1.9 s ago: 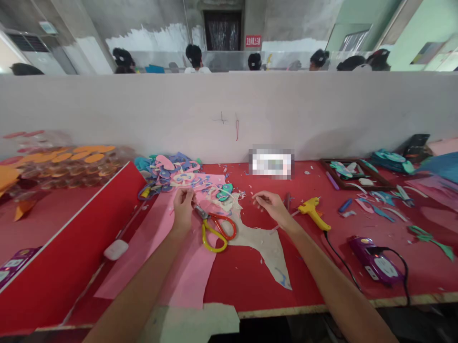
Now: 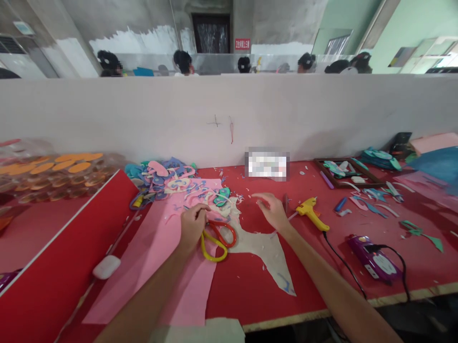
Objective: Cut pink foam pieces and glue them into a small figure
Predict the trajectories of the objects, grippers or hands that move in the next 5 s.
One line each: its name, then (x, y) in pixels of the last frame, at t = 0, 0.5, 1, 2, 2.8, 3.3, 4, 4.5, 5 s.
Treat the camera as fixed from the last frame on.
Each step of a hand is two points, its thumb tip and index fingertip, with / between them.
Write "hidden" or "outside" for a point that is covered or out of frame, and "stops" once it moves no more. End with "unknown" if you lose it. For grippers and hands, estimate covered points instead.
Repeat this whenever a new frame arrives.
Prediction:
bunch of pink and blue foam offcuts: (198, 195) (198, 195) (198, 195) (198, 195) (198, 195) (198, 195) (200, 192) (190, 184) (162, 168)
left hand: (203, 212)/(210, 210) (213, 214)/(220, 212) (212, 212)/(219, 211) (209, 209)/(216, 209) (218, 214)/(225, 212) (196, 201)/(199, 197) (212, 207)/(213, 195) (205, 184)/(204, 186) unknown
right hand: (260, 198)/(253, 195) (274, 165)/(273, 156) (267, 167)/(269, 157) (276, 190)/(268, 189) (264, 201)/(256, 203) (262, 203)/(254, 205) (260, 204)/(252, 206) stops

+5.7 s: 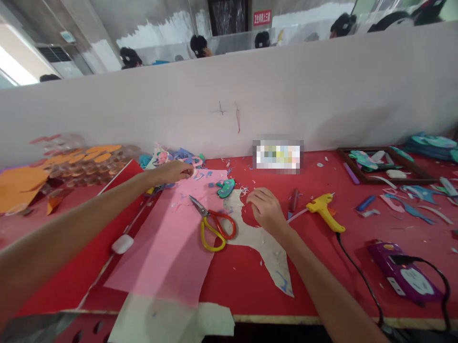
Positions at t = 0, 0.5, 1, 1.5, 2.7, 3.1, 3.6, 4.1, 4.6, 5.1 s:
teal foam figure with pink dots: (226, 189) (226, 189) (226, 189) (226, 189) (226, 189) (226, 189) (226, 189) (234, 179) (282, 200) (282, 200)
small pink foam piece: hidden (178, 160) (217, 195) (230, 198) (245, 202) (241, 202) hidden hidden hidden hidden
left hand: (188, 175)/(189, 177) (174, 154)/(176, 153) (215, 183)/(219, 181) (236, 198)/(234, 195) (259, 215)/(252, 216) (246, 210)/(239, 217) (200, 173)/(200, 170) (229, 182)/(225, 181) (253, 191)/(256, 184) (246, 195)/(252, 193)
right hand: (254, 200)/(247, 204) (253, 202)/(246, 205) (229, 219)/(228, 194) (234, 208)/(240, 217) (245, 201)/(250, 200) (249, 195)/(248, 196) (247, 196)/(245, 198) (254, 189)/(252, 192) (249, 194)/(247, 198) (245, 199)/(242, 200)

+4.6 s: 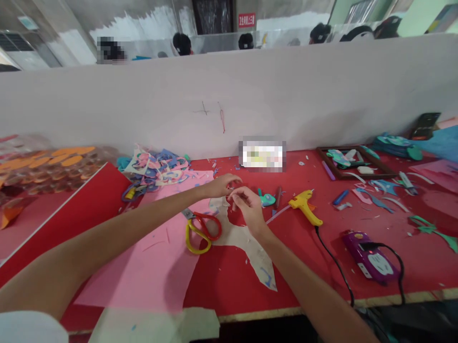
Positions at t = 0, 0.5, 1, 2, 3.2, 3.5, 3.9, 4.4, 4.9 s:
left hand: (238, 192)/(242, 184) (232, 196)/(238, 194) (205, 168)/(208, 170) (223, 181)/(225, 176) (237, 186)/(237, 188) (232, 190)/(233, 190) (227, 186)/(226, 189) (191, 167)/(194, 159) (203, 193)/(210, 188)
right hand: (233, 195)/(232, 199) (230, 200)/(227, 201) (227, 202)/(226, 204) (226, 205)/(222, 207) (223, 208)/(219, 210) (220, 213)/(215, 214) (218, 215)/(214, 216) stops

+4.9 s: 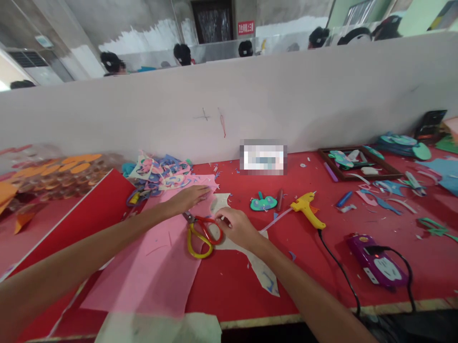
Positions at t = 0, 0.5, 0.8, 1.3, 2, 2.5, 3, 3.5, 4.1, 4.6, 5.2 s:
left hand: (205, 196)/(212, 191) (206, 195)/(207, 195) (189, 172)/(192, 172) (214, 191)/(217, 180) (217, 185)/(213, 187) (205, 175)/(207, 174) (206, 180)/(208, 181) (215, 196)/(220, 191) (218, 215)/(220, 218) (228, 205)/(229, 198) (231, 208)/(229, 207)
right hand: (219, 221)/(216, 221) (219, 221)/(216, 222) (219, 222)/(216, 223) (219, 225)/(216, 226) (218, 226)/(215, 229) (218, 226)/(215, 229) (215, 229)/(214, 232) (206, 252)/(201, 253) (207, 251)/(199, 250) stops

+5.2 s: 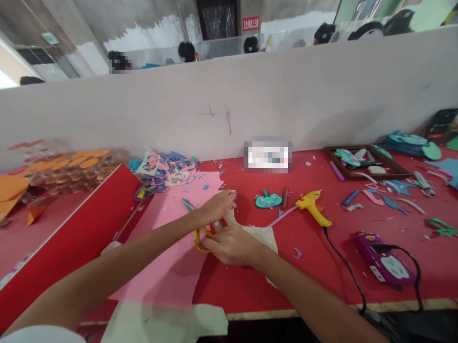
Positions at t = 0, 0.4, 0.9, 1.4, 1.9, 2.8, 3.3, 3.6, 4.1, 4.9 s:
scissors with red and yellow handles: (205, 230) (205, 230) (205, 230) (205, 230) (205, 230) (205, 230) (205, 230) (205, 230) (205, 230) (184, 236)
left hand: (235, 204)/(233, 203) (234, 204)/(232, 205) (227, 208)/(230, 210) (193, 171)/(202, 161) (221, 212)/(217, 211) (214, 209)/(216, 211) (190, 172)/(194, 163) (220, 189)/(222, 192) (232, 204)/(228, 208) (204, 216)/(205, 214)
right hand: (215, 243)/(206, 242) (213, 243)/(203, 240) (214, 243)/(205, 238) (215, 242)/(203, 236) (214, 246)/(204, 242) (214, 244)/(205, 241) (216, 244)/(210, 242) (217, 243)/(214, 242) (231, 220)/(227, 219) (247, 200)/(244, 198)

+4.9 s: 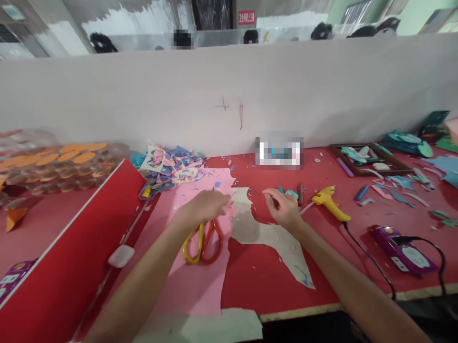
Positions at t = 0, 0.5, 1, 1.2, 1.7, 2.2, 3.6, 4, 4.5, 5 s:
scissors with red and yellow handles: (203, 235) (203, 226) stops
right hand: (269, 196)/(264, 194) (265, 199)/(260, 198) (273, 171)/(272, 166) (280, 157)/(283, 156) (277, 153)/(279, 152) (284, 157)/(284, 152) (287, 161)/(282, 156) (300, 163)/(291, 159) (292, 168)/(281, 164) (274, 172)/(269, 163)

